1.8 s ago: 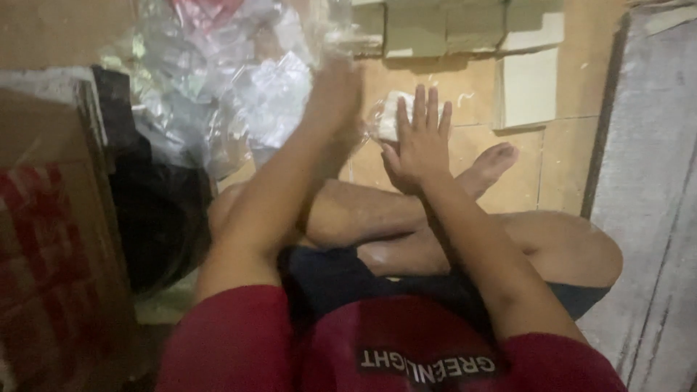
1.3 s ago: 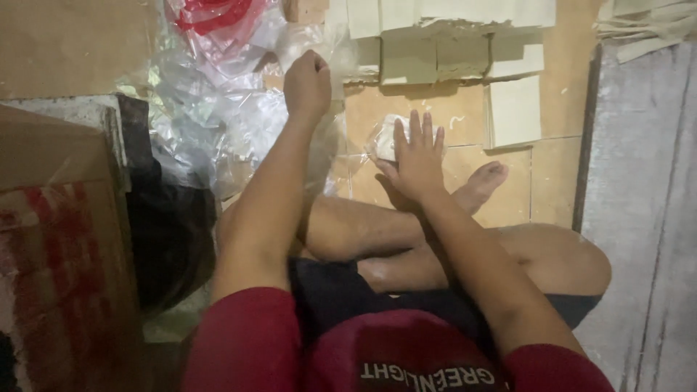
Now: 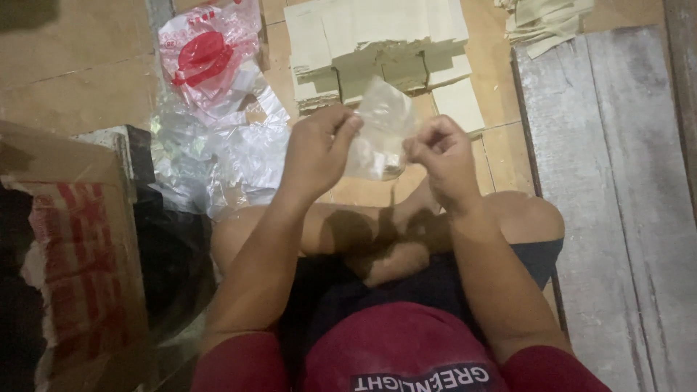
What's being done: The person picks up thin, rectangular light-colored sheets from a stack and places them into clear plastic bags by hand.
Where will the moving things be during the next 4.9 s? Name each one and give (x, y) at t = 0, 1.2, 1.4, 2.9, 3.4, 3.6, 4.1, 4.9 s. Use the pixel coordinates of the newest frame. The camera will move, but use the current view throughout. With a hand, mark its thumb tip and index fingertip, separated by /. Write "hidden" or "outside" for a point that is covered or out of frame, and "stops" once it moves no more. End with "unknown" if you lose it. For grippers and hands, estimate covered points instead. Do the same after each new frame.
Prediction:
tied clear packet of pale sheets: (388, 163) (394, 157) (371, 154) (323, 140) stops
clear plastic bag: (380, 128) (539, 121) (570, 134) (489, 131) (456, 135) (441, 137) (412, 125) (391, 130)
small stack of pale sheets: (458, 106) (458, 106) (458, 106) (411, 92) (446, 129) (430, 133) (408, 118) (395, 129)
left hand: (355, 117)/(359, 128) (398, 175)/(408, 142) (371, 167)/(373, 145) (416, 93)/(404, 70) (430, 150)/(444, 108) (416, 151)/(435, 113) (401, 143)/(400, 128) (403, 131)/(377, 135)
right hand: (401, 145)/(419, 139) (577, 131)/(586, 127) (607, 136)/(626, 143) (520, 76)/(526, 102) (476, 70)/(486, 104) (460, 95)/(456, 122) (423, 120)/(429, 147) (388, 166)/(386, 179)

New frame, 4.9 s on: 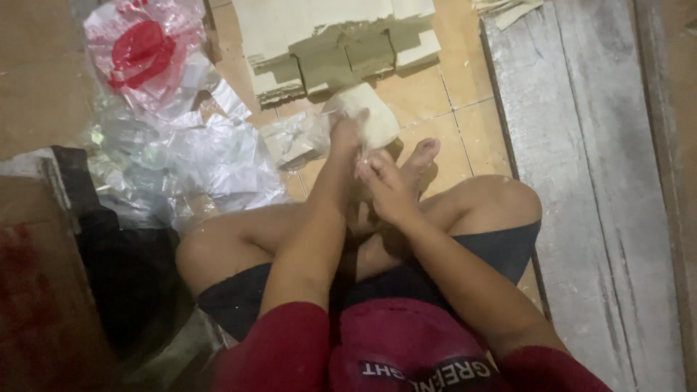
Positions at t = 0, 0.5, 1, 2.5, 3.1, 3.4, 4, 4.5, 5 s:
clear plastic bag: (359, 120) (362, 120) (358, 126) (358, 141) (359, 135) (367, 135) (363, 129) (366, 136) (368, 138)
small stack of pale sheets: (365, 115) (365, 119) (360, 129) (362, 149) (363, 142) (367, 138) (363, 130) (366, 139) (368, 139)
left hand: (373, 118)/(347, 123) (348, 111)/(343, 93) (344, 108)/(348, 115) (352, 127)/(352, 127) (361, 114)/(358, 123) (352, 127)/(351, 117) (373, 146)/(367, 100) (364, 110)/(355, 103) (342, 116)/(338, 124)
right hand: (359, 163)/(357, 176) (365, 146)/(360, 149) (366, 131)/(369, 140) (355, 131)/(352, 108) (369, 116)/(364, 113) (385, 101)/(387, 97) (375, 109)/(375, 108) (377, 101)/(381, 115) (400, 115)/(406, 113)

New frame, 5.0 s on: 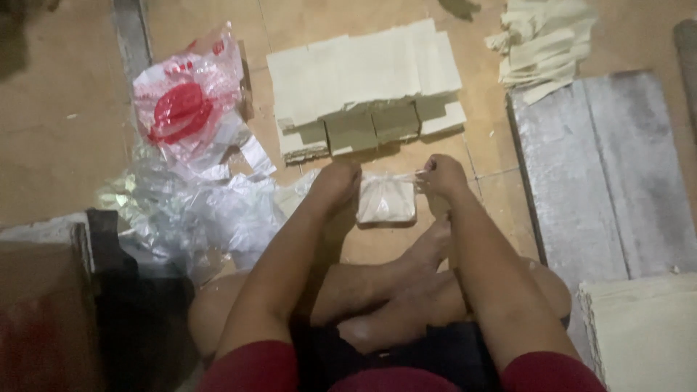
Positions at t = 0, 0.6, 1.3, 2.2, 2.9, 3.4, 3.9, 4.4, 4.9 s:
clear plastic bag: (387, 199) (389, 203) (389, 203) (388, 203) (326, 191) (322, 194) (326, 193) (315, 193) (315, 193)
small stack of pale sheets: (387, 201) (389, 207) (389, 207) (388, 205) (326, 195) (323, 198) (326, 196) (315, 195) (315, 195)
clear plastic bag: hidden hidden hidden hidden hidden hidden hidden (249, 220) (226, 213)
left hand: (362, 178)/(357, 185) (394, 180)/(389, 175) (387, 174)/(388, 179) (387, 202)/(365, 175) (304, 184)/(289, 189) (294, 177)/(287, 189) (307, 224)/(314, 164) (255, 214)/(249, 181) (193, 189)/(197, 183)
right hand: (419, 178)/(426, 176) (392, 183)/(384, 156) (392, 179)/(388, 169) (385, 218)/(403, 201) (320, 172)/(328, 171) (322, 170)/(341, 171) (325, 170)/(340, 167) (304, 210)/(298, 181) (300, 208)/(303, 174)

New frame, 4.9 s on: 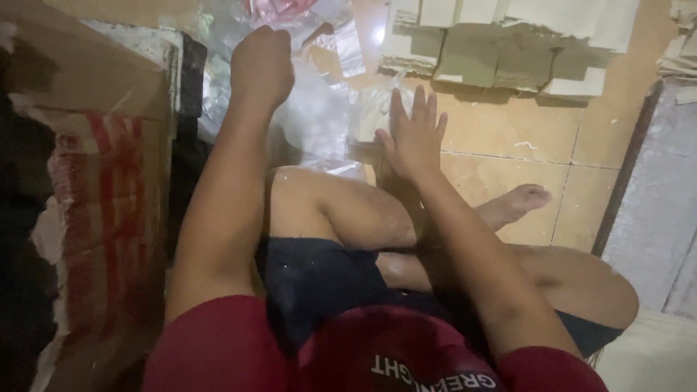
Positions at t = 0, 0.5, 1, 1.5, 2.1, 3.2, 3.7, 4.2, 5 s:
clear plastic bag: (300, 103) (414, 127) (452, 87) (467, 112) (437, 135) (509, 158) (496, 165) (492, 163) (503, 192)
small stack of pale sheets: hidden hidden hidden hidden hidden hidden hidden (499, 84) (494, 170)
left hand: (275, 62)/(280, 56) (365, 91)/(353, 87) (388, 170)/(390, 151) (454, 114)/(439, 108) (425, 123)/(366, 81) unknown
right hand: (381, 128)/(398, 91) (480, 136)/(425, 110) (469, 97)/(474, 88) (557, 122)/(529, 116) (520, 144)/(490, 170) (542, 165)/(524, 172) (522, 165)/(530, 159) (526, 135)/(528, 166) (546, 170)/(519, 183)

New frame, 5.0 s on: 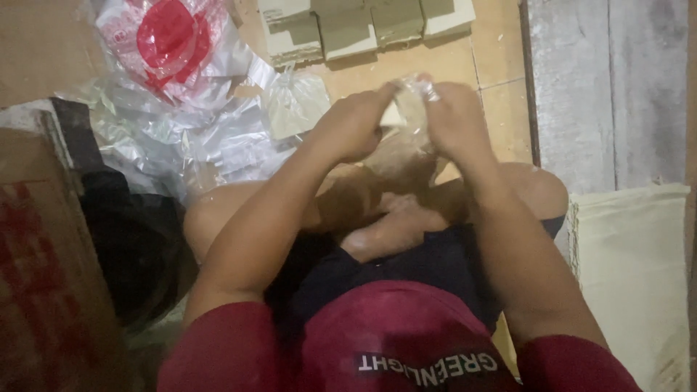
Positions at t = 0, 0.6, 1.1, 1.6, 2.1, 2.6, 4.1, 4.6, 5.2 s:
clear plastic bag: (404, 128) (364, 88) (395, 93) (398, 100) (385, 110) (397, 120) (378, 106) (378, 120) (383, 118)
small stack of pale sheets: (392, 113) (365, 73) (396, 93) (398, 100) (384, 116) (397, 130) (378, 110) (378, 124) (384, 123)
left hand: (379, 135)/(396, 99) (372, 72)/(354, 60) (385, 88)/(371, 36) (373, 86)/(380, 71) (381, 100)/(410, 95) (396, 100)/(393, 109) (394, 118)/(374, 82) (369, 85)/(366, 78) (357, 85)/(353, 94)
right hand: (425, 93)/(418, 116) (389, 131)/(388, 141) (412, 113)/(407, 119) (431, 84)/(429, 104) (402, 77)/(401, 89) (401, 93)/(390, 74) (379, 73)/(381, 87) (397, 89)/(390, 89) (394, 94)/(406, 96)

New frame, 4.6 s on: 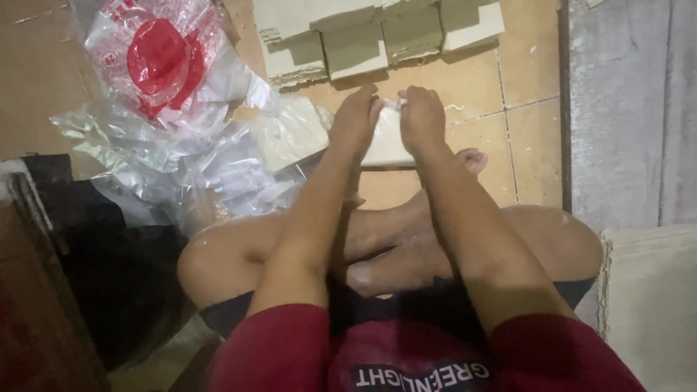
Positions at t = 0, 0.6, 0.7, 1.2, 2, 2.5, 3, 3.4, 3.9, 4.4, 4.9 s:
tied clear packet of pale sheets: hidden (295, 140) (295, 140) (295, 140) (295, 140) (295, 140) (295, 140) (295, 140) (295, 140) (295, 140) (312, 143)
clear plastic bag: (290, 132) (290, 132) (290, 132) (290, 132) (290, 132) (246, 130) (269, 142) (273, 143) (322, 141) (369, 120) (376, 124)
small stack of pale sheets: (291, 134) (291, 134) (291, 134) (291, 134) (291, 134) (248, 130) (270, 142) (273, 142) (324, 140) (371, 125) (377, 128)
clear plastic bag: (388, 136) (392, 141) (393, 140) (402, 140) (391, 138) (378, 128) (378, 123) (377, 123) (383, 121) hidden hidden
small stack of pale sheets: (388, 140) (393, 147) (394, 144) (402, 143) (391, 142) (378, 133) (378, 126) (376, 127) (383, 124) hidden hidden
left hand: (378, 100)/(376, 90) (364, 104)/(359, 114) (377, 99)/(392, 101) (398, 113)/(397, 115) (379, 123)/(370, 102) (243, 144)/(227, 98) (260, 144)/(251, 122) (270, 166)/(265, 122) (335, 157)/(344, 111) (352, 139)/(351, 92) (338, 144)/(312, 102)
right hand: (410, 101)/(403, 100) (405, 115)/(419, 116) (396, 115)/(391, 112) (400, 113)/(388, 86) (407, 103)/(417, 105) (390, 123)/(414, 107) (403, 107)/(412, 97) (402, 115)/(421, 94) (313, 158)/(322, 116) (397, 106)/(416, 84) (403, 123)/(421, 92)

